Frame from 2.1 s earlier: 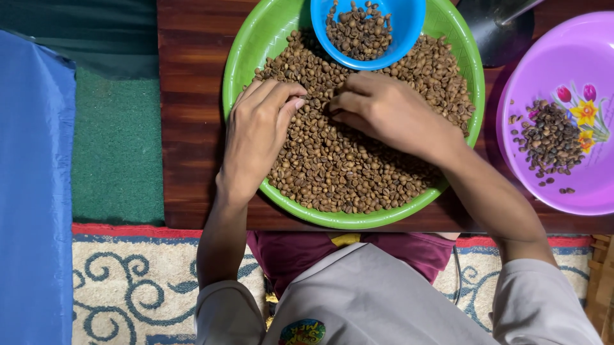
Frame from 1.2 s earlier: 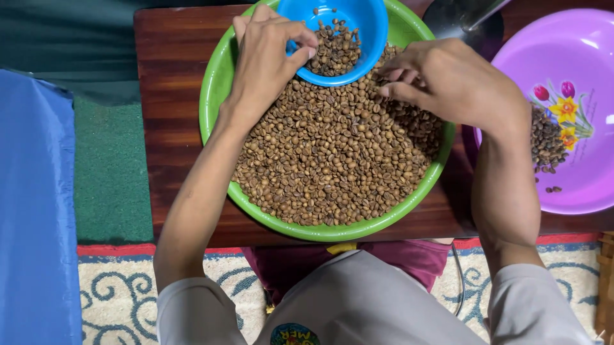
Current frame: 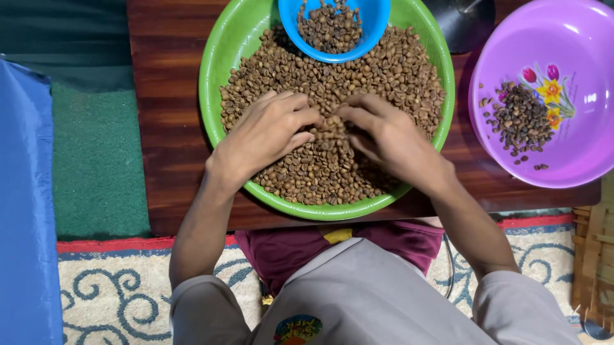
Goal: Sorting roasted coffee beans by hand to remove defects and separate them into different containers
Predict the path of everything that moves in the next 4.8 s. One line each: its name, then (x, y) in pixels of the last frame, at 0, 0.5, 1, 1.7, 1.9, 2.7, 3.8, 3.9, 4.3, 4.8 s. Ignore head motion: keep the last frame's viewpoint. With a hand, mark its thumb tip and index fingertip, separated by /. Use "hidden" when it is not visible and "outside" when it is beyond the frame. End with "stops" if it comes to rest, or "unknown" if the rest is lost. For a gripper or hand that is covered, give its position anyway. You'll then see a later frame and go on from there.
roasted coffee bean: hidden hidden (323, 143) (348, 111) (363, 32) hidden hidden hidden hidden hidden
left hand: (313, 137)/(321, 124) (312, 135)/(318, 129) (305, 135)/(309, 126) (306, 128)/(310, 124) (311, 121)/(316, 115) (319, 125)/(320, 99) (325, 128)/(333, 113) (331, 129)/(337, 116) (332, 126)/(334, 125) (327, 123)/(335, 119)
right hand: (350, 138)/(336, 117) (367, 153)/(350, 147) (339, 153)/(332, 144) (347, 115)/(352, 110) (363, 31)/(363, 26) (364, 109)/(378, 94) (362, 138)/(356, 119) (365, 137)/(357, 119) (359, 145)/(358, 130) (361, 135)/(358, 129)

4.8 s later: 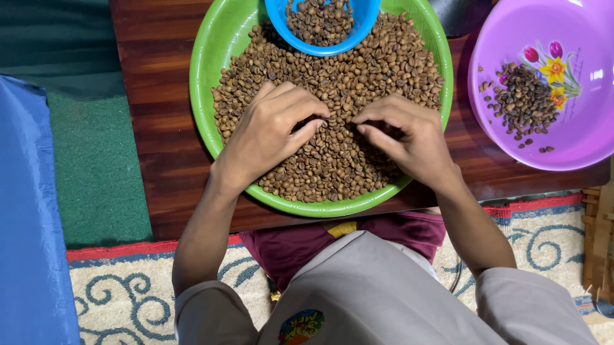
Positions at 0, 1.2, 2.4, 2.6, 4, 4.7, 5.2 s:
roasted coffee bean: hidden (326, 127) (330, 126) (332, 124) (316, 5) hidden hidden
left hand: (323, 119)/(330, 115) (327, 129)/(331, 122) (330, 127)/(336, 116) (332, 127)/(337, 114) (316, 11)/outside (301, 110)/(312, 110) (305, 138)/(310, 127)
right hand: (359, 129)/(355, 123) (362, 122)/(357, 114) (353, 125)/(355, 118) (349, 122)/(348, 111) (363, 59)/(359, 46) (353, 120)/(344, 112) (355, 118)/(354, 95)

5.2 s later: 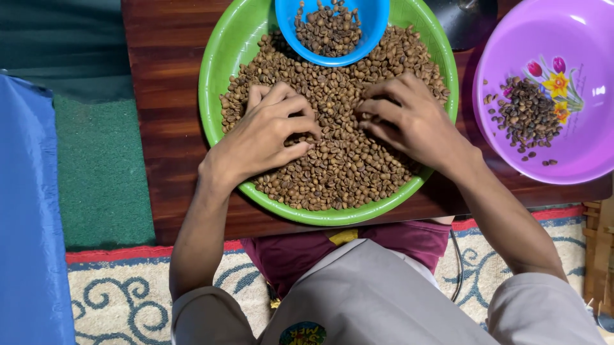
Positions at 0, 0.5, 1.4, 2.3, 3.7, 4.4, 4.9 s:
left hand: (311, 147)/(316, 137) (283, 125)/(288, 110) (302, 139)/(310, 123) (310, 134)/(315, 127) (262, 114)/(270, 101) (235, 129)/(247, 102) (303, 141)/(318, 127)
right hand: (361, 128)/(361, 107) (338, 151)/(329, 129) (335, 133)/(333, 124) (354, 112)/(355, 104) (325, 132)/(313, 123) (291, 124)/(276, 101) (335, 138)/(320, 132)

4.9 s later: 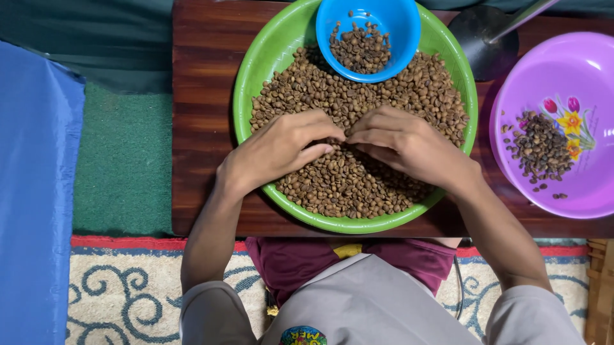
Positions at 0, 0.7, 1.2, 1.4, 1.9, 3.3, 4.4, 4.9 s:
left hand: (331, 148)/(347, 136) (334, 159)/(343, 142) (370, 197)/(384, 161) (369, 210)/(384, 191) (356, 162)/(363, 155) (359, 171)/(358, 164) (367, 160)/(374, 153) (368, 163)/(376, 154)
right hand: (360, 149)/(347, 141) (393, 141)/(380, 128) (418, 200)/(416, 153) (404, 187)/(390, 163) (419, 146)/(428, 120) (377, 179)/(378, 160) (387, 163)/(383, 157) (386, 166)/(381, 153)

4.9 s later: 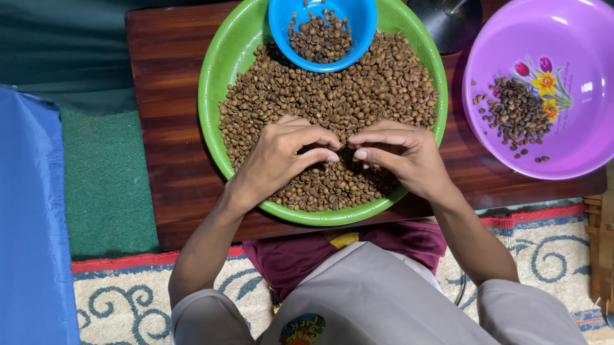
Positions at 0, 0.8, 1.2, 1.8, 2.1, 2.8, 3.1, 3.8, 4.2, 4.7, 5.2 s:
roasted coffee bean: (351, 148) (343, 148) (343, 151) (351, 156) (349, 161) (338, 51) (332, 43) hidden hidden hidden hidden
left hand: (338, 153)/(344, 144) (339, 160)/(341, 142) (341, 167)/(345, 154) (344, 172)/(339, 151) (344, 175)/(336, 154) (326, 132)/(322, 129) (313, 103)/(315, 85) (329, 89)/(326, 70) (322, 129)/(325, 125) (324, 130)/(332, 125) (322, 131)/(331, 122)
right hand: (358, 154)/(351, 141) (352, 156)/(347, 147) (349, 152)/(343, 147) (350, 161)/(354, 151) (346, 168)/(353, 156) (337, 54)/(342, 50) (333, 49)/(330, 38) (352, 114)/(340, 87) (354, 129)/(349, 128) (357, 118)/(350, 119) (366, 118)/(349, 119)

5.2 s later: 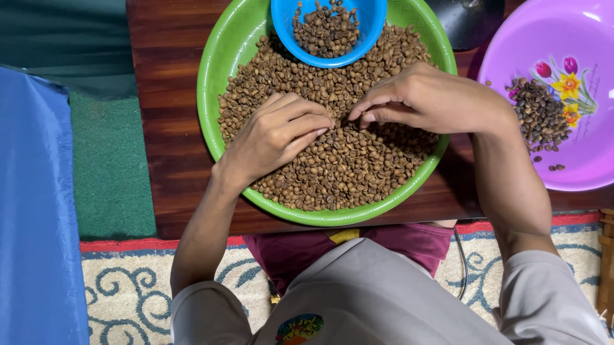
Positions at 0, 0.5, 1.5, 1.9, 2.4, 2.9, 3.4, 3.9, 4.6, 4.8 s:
roasted coffee bean: hidden hidden hidden hidden hidden (358, 130) (354, 93) hidden hidden hidden
left hand: (322, 131)/(331, 122) (321, 135)/(335, 115) (332, 140)/(335, 126) (333, 140)/(332, 128) (326, 139)/(337, 125) (330, 133)/(339, 127) (331, 136)/(330, 123) (316, 120)/(315, 110) (313, 130)/(325, 127) (311, 133)/(321, 116)
right hand: (367, 120)/(350, 120) (379, 150)/(365, 137) (379, 125)/(362, 117) (375, 130)/(372, 122) (374, 138)/(368, 127) (366, 135)/(361, 128) (352, 101)/(356, 94) (367, 68)/(369, 65) (354, 126)/(352, 122) (354, 121)/(347, 106)

